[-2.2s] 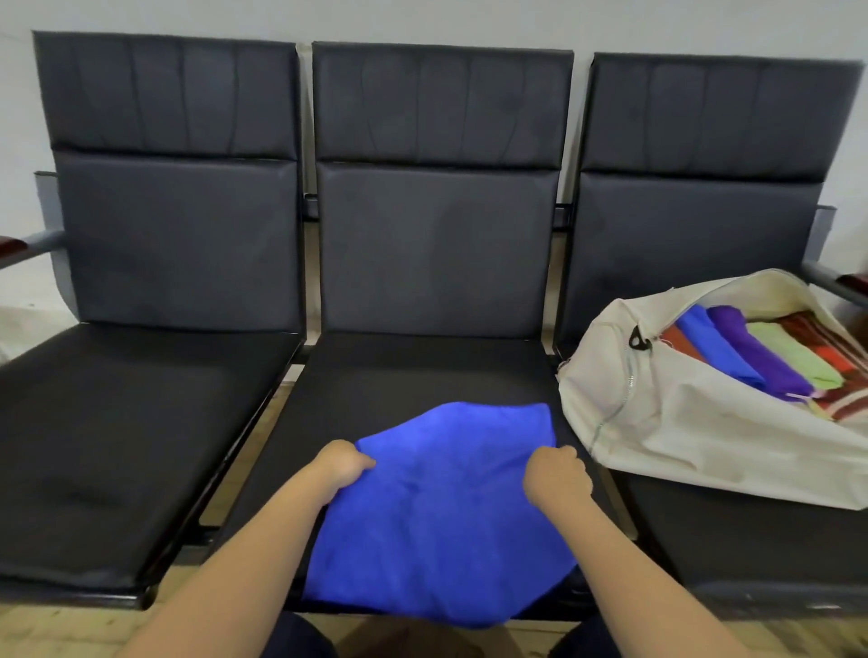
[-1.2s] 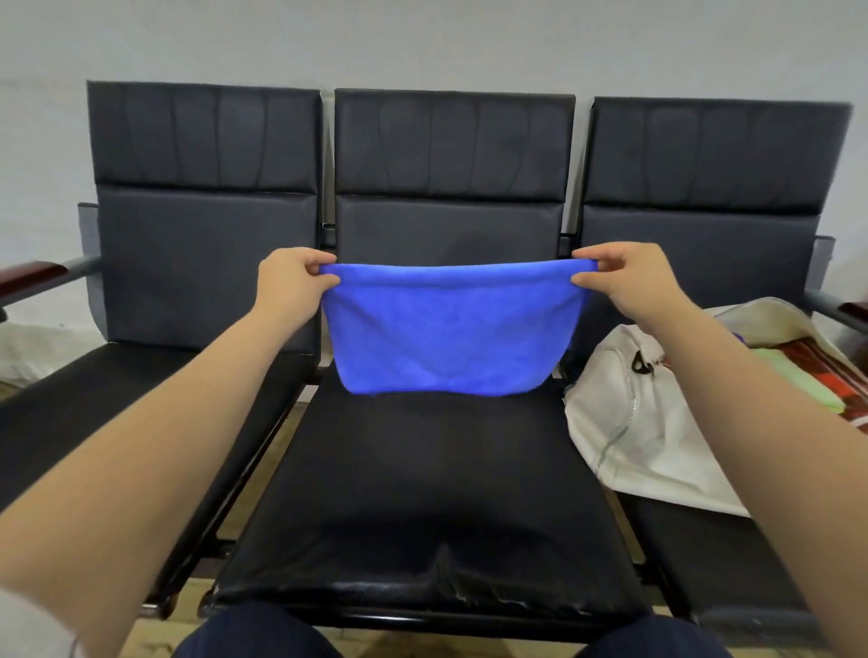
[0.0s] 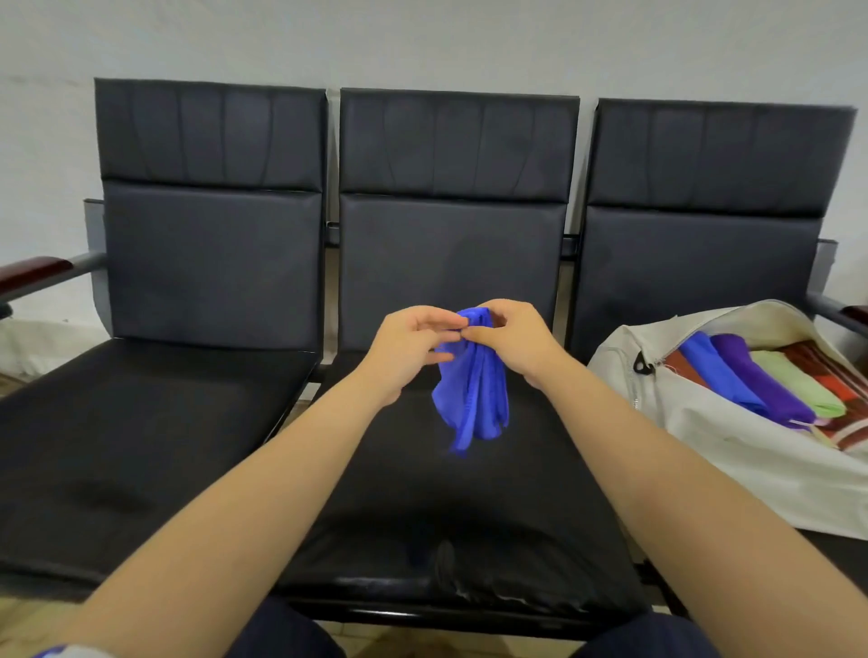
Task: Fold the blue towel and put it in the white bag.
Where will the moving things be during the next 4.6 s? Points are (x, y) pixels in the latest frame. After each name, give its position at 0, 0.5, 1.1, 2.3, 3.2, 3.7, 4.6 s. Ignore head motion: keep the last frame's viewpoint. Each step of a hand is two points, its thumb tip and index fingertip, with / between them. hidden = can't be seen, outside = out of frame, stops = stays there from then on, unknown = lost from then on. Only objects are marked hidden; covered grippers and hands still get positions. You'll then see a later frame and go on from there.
blue towel: (473, 385) (468, 378) (461, 379) (462, 486) (465, 486) (460, 502) (472, 506)
left hand: (438, 339)/(458, 319) (418, 344)/(403, 348) (415, 332)/(409, 338) (406, 511)/(417, 504) (427, 511)/(423, 500) (417, 475)/(405, 476) (456, 514)/(447, 487)
right hand: (464, 327)/(463, 319) (515, 332)/(498, 333) (522, 328)/(514, 327) (510, 528)/(504, 519) (502, 515)/(497, 499) (495, 481)/(507, 477) (490, 490)/(477, 488)

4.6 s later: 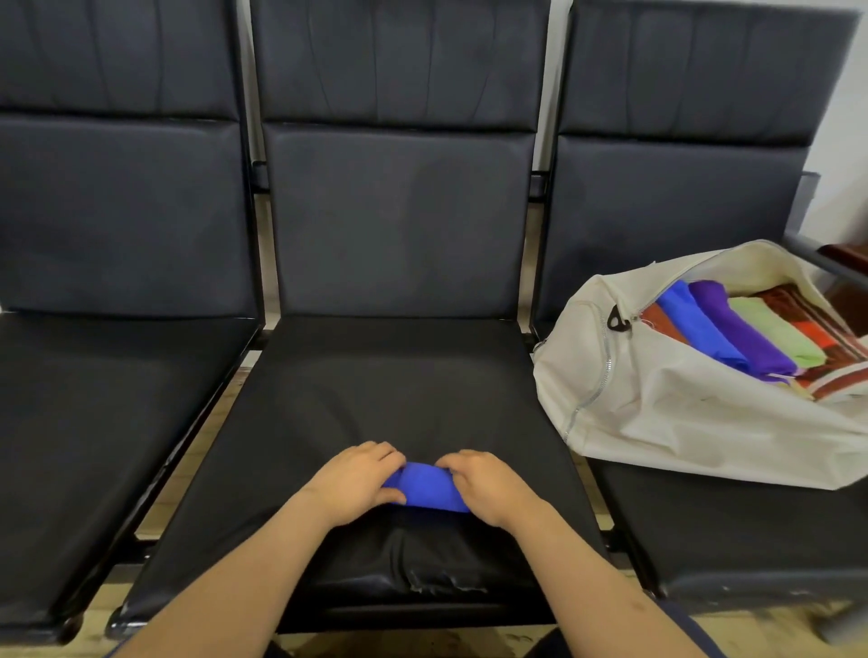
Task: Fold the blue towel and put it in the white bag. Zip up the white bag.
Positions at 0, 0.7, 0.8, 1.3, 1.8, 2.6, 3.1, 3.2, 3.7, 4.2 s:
blue towel: (429, 487) (639, 417) (715, 398) (796, 322) (771, 304) (799, 318) stops
white zippered bag: (698, 385) (698, 385) (698, 385) (698, 385) (667, 409) (676, 397) (690, 396) (688, 402) (675, 412) (670, 427)
left hand: (412, 495)/(403, 464) (573, 398)/(585, 368) (641, 367)/(640, 344) (699, 281)/(708, 259) (697, 273)/(713, 247) (659, 322)/(648, 317) (659, 330)/(650, 332) (664, 336)/(642, 342) (662, 323)/(642, 332) (650, 328)/(643, 322)
right hand: (450, 467)/(437, 463) (618, 371)/(603, 378) (697, 352)/(678, 356) (789, 306)/(776, 307) (764, 319)/(783, 302) (664, 316)/(669, 331) (653, 342)/(661, 353) (672, 354)/(696, 367) (723, 374)/(709, 385) (853, 407)/(830, 401)

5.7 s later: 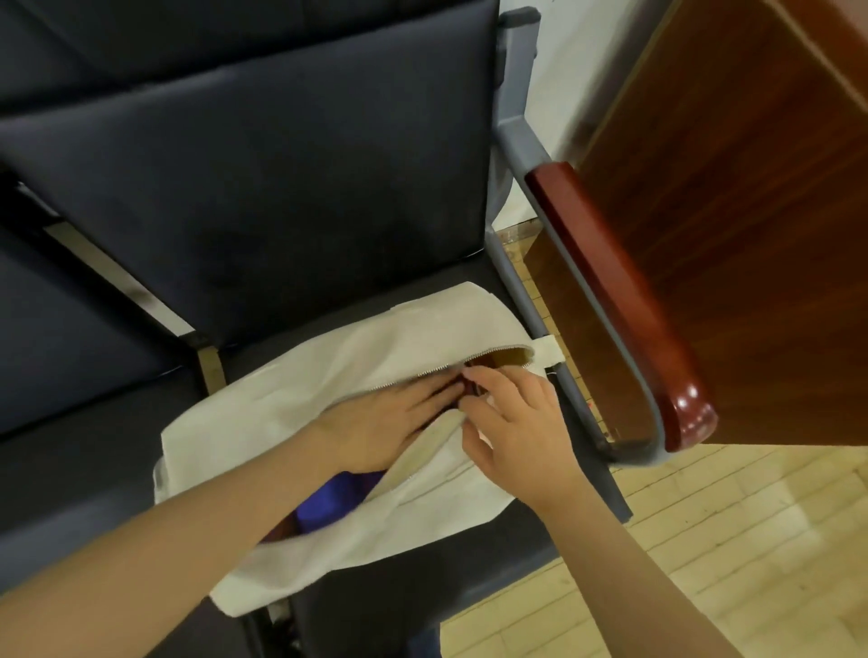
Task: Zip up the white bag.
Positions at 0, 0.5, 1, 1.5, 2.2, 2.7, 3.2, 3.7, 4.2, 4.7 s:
white zippered bag: (373, 441) (377, 430) (342, 432) (349, 430) (352, 428) (360, 432) (333, 449) (344, 443) (356, 440) (361, 436)
left hand: (443, 435)/(460, 375) (452, 396)/(457, 364) (312, 524)/(288, 534) (314, 459)/(283, 400) (350, 418)/(321, 366) (359, 414)/(336, 365) (139, 420)/(149, 430) (168, 540)/(151, 574) (165, 523)/(157, 559) (191, 524)/(179, 514)
right hand: (464, 415)/(461, 401) (447, 416)/(446, 354) (388, 448)/(390, 416) (356, 431)/(360, 362) (420, 361)/(437, 309) (432, 375)/(448, 324) (196, 526)/(215, 514) (184, 537)/(207, 530) (268, 478)/(283, 488) (402, 415)/(419, 436)

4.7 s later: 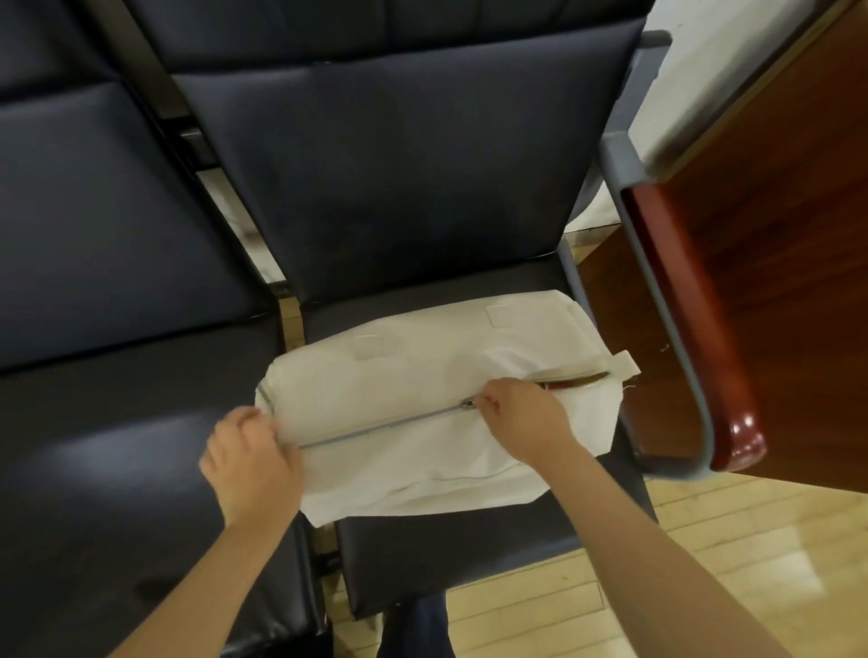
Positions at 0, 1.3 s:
left hand: (286, 451)/(278, 441) (450, 390)/(441, 385)
right hand: (481, 392)/(492, 414) (581, 392)/(582, 389)

